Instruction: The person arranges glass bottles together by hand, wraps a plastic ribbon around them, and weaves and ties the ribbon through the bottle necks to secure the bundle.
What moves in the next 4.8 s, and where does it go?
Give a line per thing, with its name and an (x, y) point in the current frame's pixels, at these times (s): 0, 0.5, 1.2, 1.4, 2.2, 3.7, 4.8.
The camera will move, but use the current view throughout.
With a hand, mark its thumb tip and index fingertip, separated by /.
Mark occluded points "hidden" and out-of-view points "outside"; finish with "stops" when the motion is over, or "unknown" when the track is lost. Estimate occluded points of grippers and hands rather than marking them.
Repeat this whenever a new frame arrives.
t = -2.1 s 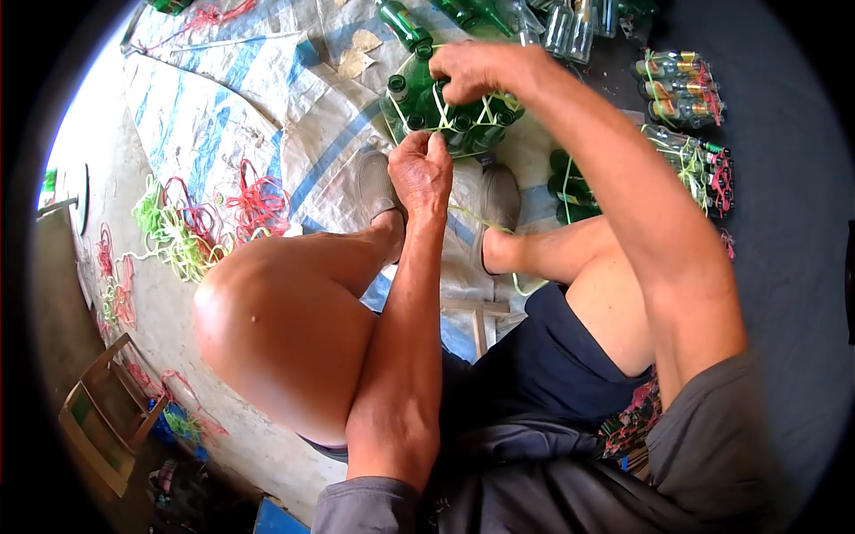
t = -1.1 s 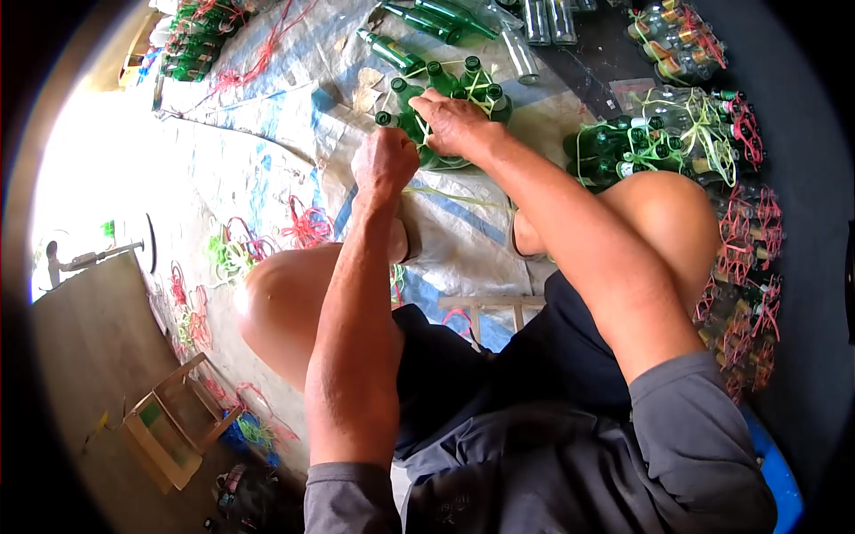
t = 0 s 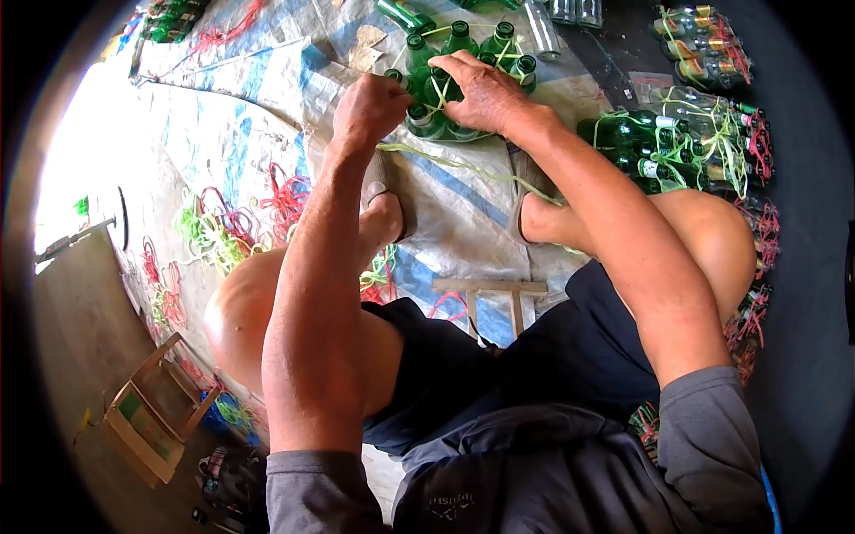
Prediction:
bundle of green glass bottles: (457, 83) (452, 87) (442, 85) (438, 85) (449, 81) (438, 86) (438, 86)
light green plastic ribbon: (425, 109) (411, 116) (409, 116) (409, 113) (404, 103) (420, 95) (420, 91)
left hand: (406, 101)/(402, 99) (401, 111)/(394, 113) (401, 115)/(402, 118) (402, 114)/(402, 116) (404, 103)/(404, 110) (410, 97)/(414, 105) (406, 98)/(415, 102)
right hand: (451, 102)/(435, 63) (451, 100)/(431, 62) (446, 102)/(430, 66) (432, 91)/(417, 74) (430, 95)/(408, 101) (441, 79)/(457, 70) (443, 56)/(453, 58)

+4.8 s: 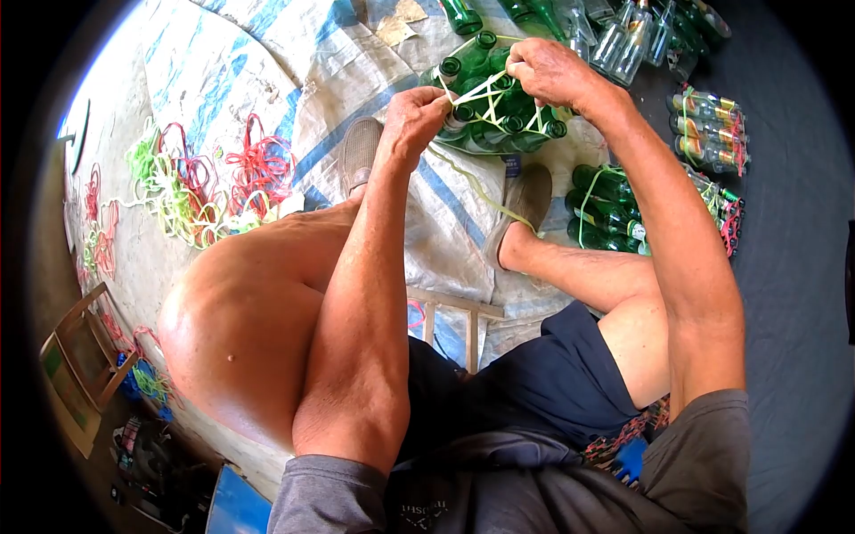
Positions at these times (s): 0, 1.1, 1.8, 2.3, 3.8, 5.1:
bundle of green glass bottles: (494, 97) (508, 98) (516, 97) (526, 105) (547, 128) (542, 126)
light green plastic ribbon: (470, 93) (469, 95) (473, 91) (490, 121) (530, 164) (515, 152)
left hand: (453, 95)/(458, 101) (439, 86)/(442, 59) (440, 81)/(449, 57) (461, 120)/(463, 96) (507, 179)/(494, 173) (494, 141)/(488, 133)
right hand: (513, 69)/(518, 74) (496, 124)/(514, 122) (501, 128)/(514, 124) (540, 141)/(538, 124) (533, 173)/(549, 124) (526, 169)/(541, 123)

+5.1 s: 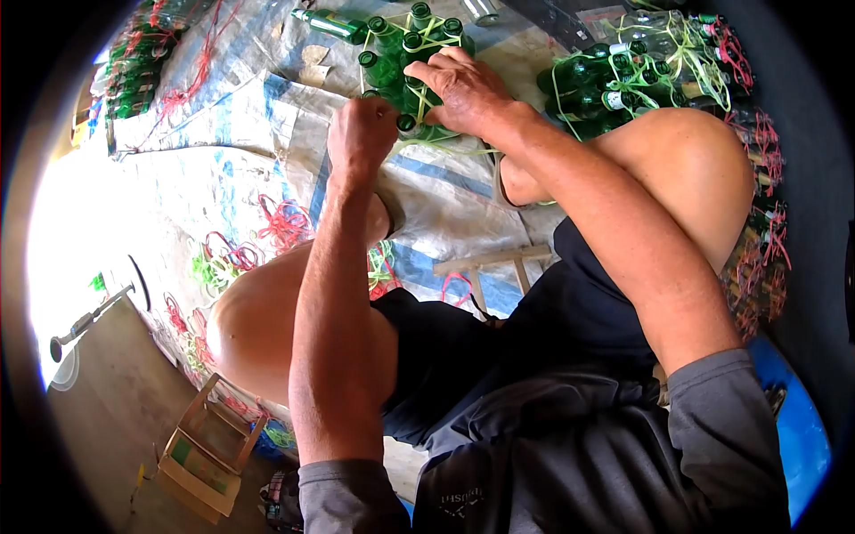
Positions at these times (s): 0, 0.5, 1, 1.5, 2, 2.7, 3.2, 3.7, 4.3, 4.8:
bundle of green glass bottles: (417, 73) (411, 74) (403, 76) stops
light green plastic ribbon: (418, 107) (400, 126) (393, 124) (387, 118) (387, 116) (395, 108) (404, 98) (404, 95) (400, 99) (389, 108)
left hand: (391, 112)/(387, 109) (385, 130)/(386, 126) (387, 127)/(386, 127) (388, 121)/(388, 124) (389, 111)/(386, 122) (390, 105)/(391, 117) (391, 108)/(397, 113) (391, 110)/(398, 112) (383, 112)/(388, 113) (362, 117)/(357, 108)
right hand: (432, 114)/(410, 72) (430, 112)/(409, 72) (407, 99)/(389, 92) (411, 109)/(390, 117) (409, 102)/(394, 110) (407, 98)/(411, 83) (425, 74)/(441, 63) (419, 59)/(427, 55) (417, 62)/(419, 68) (423, 106)/(437, 96)

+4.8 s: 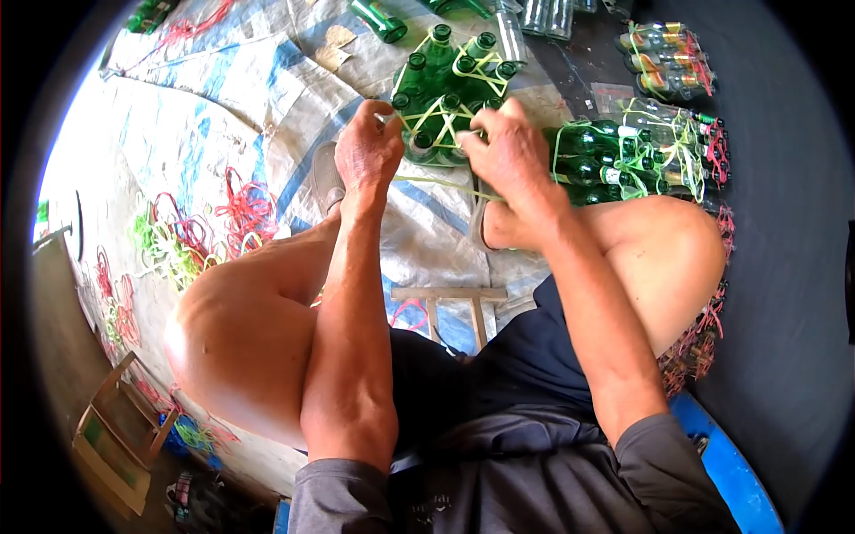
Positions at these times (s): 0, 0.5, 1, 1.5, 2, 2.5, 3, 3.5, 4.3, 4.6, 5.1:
bundle of green glass bottles: (452, 99) (462, 90) (451, 106) (427, 124) (424, 123) (420, 123) (426, 120) (436, 104) (419, 117) (419, 121) (415, 123)
light green plastic ribbon: (422, 123) (425, 119) (432, 136) (442, 156) (448, 153) (438, 154) (441, 156) (449, 155) (430, 149) (430, 153) (402, 167)
left hand: (394, 121)/(389, 110) (392, 119)/(403, 89) (402, 141)/(406, 120) (430, 183)/(416, 161) (439, 174)/(425, 154) (436, 181)/(417, 158) (429, 180)/(422, 165) (435, 151)/(428, 149) (417, 146)/(406, 146) (406, 152)/(395, 151) (394, 170)/(387, 169)
right hand: (465, 135)/(479, 130) (456, 152)/(473, 144) (480, 160)/(480, 146) (501, 133)/(478, 129) (512, 127)/(484, 114) (459, 167)/(455, 117) (457, 165)/(453, 121) (455, 156)/(453, 127) (446, 161)/(447, 118) stops

